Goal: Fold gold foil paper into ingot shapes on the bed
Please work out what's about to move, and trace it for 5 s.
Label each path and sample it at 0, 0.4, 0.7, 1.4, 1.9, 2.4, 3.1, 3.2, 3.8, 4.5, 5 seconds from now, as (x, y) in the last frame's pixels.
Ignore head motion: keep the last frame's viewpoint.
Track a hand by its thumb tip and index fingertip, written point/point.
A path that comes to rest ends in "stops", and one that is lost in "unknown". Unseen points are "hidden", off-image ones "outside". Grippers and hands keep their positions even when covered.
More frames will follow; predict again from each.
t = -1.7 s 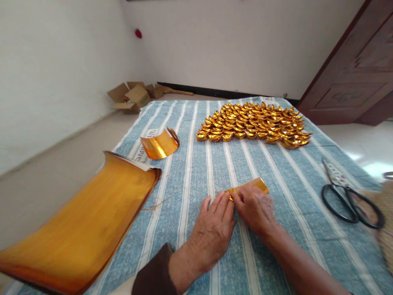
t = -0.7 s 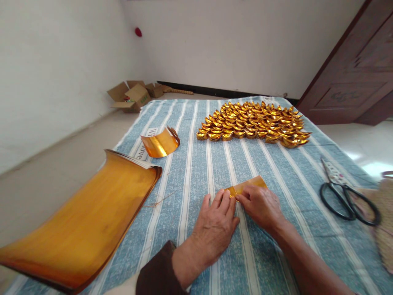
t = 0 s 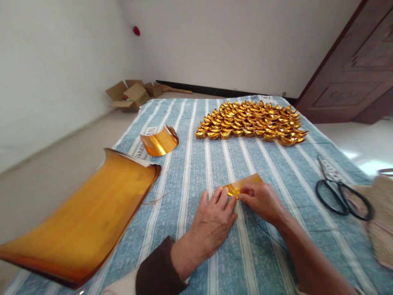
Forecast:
left hand: (236, 213)/(236, 198) (231, 212)/(239, 199) (234, 213)/(239, 202) (230, 223)/(232, 199) (239, 228)/(233, 200) (237, 222)/(231, 198) (224, 211)/(220, 191) (223, 210)/(220, 191) (218, 207)/(217, 190) (221, 188)/(218, 187) (220, 188)/(220, 187)
right hand: (241, 194)/(242, 200) (242, 194)/(241, 200) (240, 191)/(237, 195) (239, 202)/(228, 196) (241, 206)/(234, 200) (241, 205)/(236, 204) (241, 204)/(237, 202) (241, 204)/(238, 204) (243, 205)/(240, 208) (249, 174)/(253, 174) (248, 176)/(247, 175)

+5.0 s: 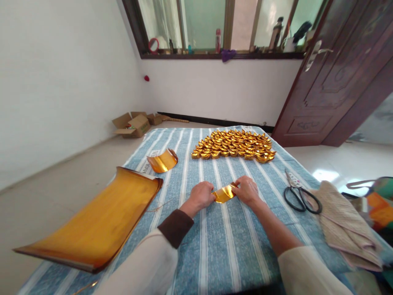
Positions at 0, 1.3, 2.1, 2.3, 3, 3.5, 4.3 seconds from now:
small folded gold foil piece: (224, 193) (222, 189) (211, 203) (211, 202) (211, 201) (215, 198) (209, 199)
left hand: (212, 198)/(212, 197) (208, 188)/(209, 192) (204, 203)/(207, 203) (207, 201)/(207, 203) (209, 204)/(213, 205) (205, 199)/(208, 189) (202, 191)/(202, 190)
right hand: (234, 187)/(234, 188) (230, 190)/(229, 184) (219, 214)/(219, 221) (219, 213)/(219, 221) (219, 211)/(216, 216) (226, 197)/(226, 199) (222, 197)/(225, 197)

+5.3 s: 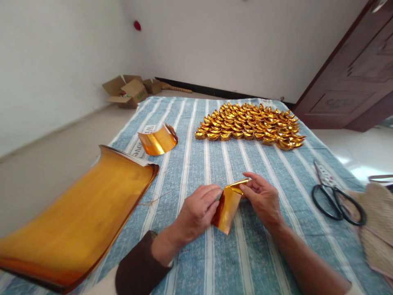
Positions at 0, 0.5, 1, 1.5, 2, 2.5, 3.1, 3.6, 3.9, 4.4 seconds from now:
small folded gold foil piece: (228, 205) (233, 199) (231, 200) (230, 199) (231, 195) (231, 194) stops
left hand: (217, 201)/(225, 192) (220, 215)/(229, 212) (224, 215)/(229, 211) (227, 214)/(230, 211) (225, 209)/(230, 209) (225, 211)/(226, 211) (220, 200)/(219, 207) (240, 240)/(239, 217) (241, 247)/(238, 214) (242, 249)/(239, 208)
right hand: (240, 185)/(242, 175) (249, 184)/(248, 187) (239, 202)/(235, 201) (238, 203)/(236, 203) (236, 209)/(236, 204) (236, 201)/(237, 204) (236, 198)/(237, 204) stops

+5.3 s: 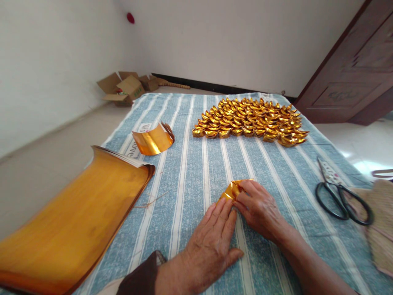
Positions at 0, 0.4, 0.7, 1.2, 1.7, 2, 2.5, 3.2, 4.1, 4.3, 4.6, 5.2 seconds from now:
left hand: (243, 253)/(240, 211) (243, 252)/(239, 212) (243, 253)/(239, 212) (243, 252)/(238, 212) (243, 252)/(239, 213) (243, 252)/(238, 213) (243, 251)/(239, 212) (241, 248)/(238, 211) (234, 238)/(228, 209) (235, 237)/(230, 209) (238, 237)/(233, 209) (239, 236)/(232, 207)
right hand: (235, 198)/(236, 204) (235, 198)/(237, 204) (235, 198)/(236, 204) (235, 198)/(236, 204) (235, 198)/(236, 203) (236, 200)/(236, 204) (237, 205)/(235, 206) (237, 208)/(235, 208) (240, 206)/(237, 209) (239, 207)/(237, 210) (239, 208)/(235, 208) (240, 210)/(234, 207)

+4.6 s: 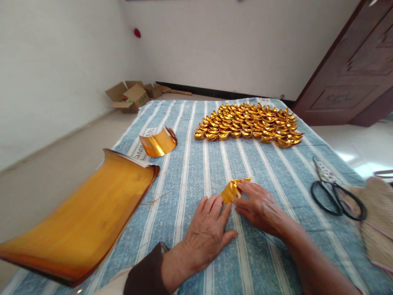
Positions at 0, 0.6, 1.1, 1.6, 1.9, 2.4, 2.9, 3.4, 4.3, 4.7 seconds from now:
left hand: (237, 232)/(232, 206) (237, 230)/(231, 204) (235, 229)/(230, 205) (230, 225)/(228, 205) (223, 221)/(224, 206) (216, 215)/(221, 208) (212, 209)/(214, 208) (221, 195)/(218, 201) (222, 196)/(225, 197) (222, 196)/(225, 195)
right hand: (237, 205)/(234, 205) (238, 207)/(233, 204) (238, 208)/(233, 205) (239, 205)/(239, 208) (239, 205)/(240, 209) (239, 204)/(239, 208) (238, 204)/(239, 208) (237, 202)/(233, 202) (250, 173)/(246, 177) (243, 181)/(242, 172)

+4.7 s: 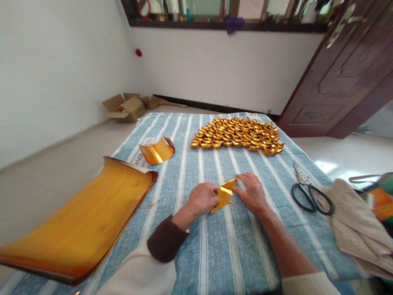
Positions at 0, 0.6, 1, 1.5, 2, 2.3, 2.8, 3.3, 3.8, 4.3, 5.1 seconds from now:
left hand: (215, 200)/(218, 199) (216, 200)/(219, 195) (216, 200)/(218, 199) (215, 200)/(215, 201) (215, 193)/(216, 197) (214, 191)/(213, 198) (217, 206)/(216, 209) (216, 200)/(217, 204) stops
right hand: (234, 185)/(234, 178) (234, 187)/(235, 185) (232, 189)/(232, 181) (232, 189)/(233, 186) (233, 188)/(234, 188) (236, 195)/(238, 197) (232, 202)/(230, 204) (230, 198)/(228, 200) stops

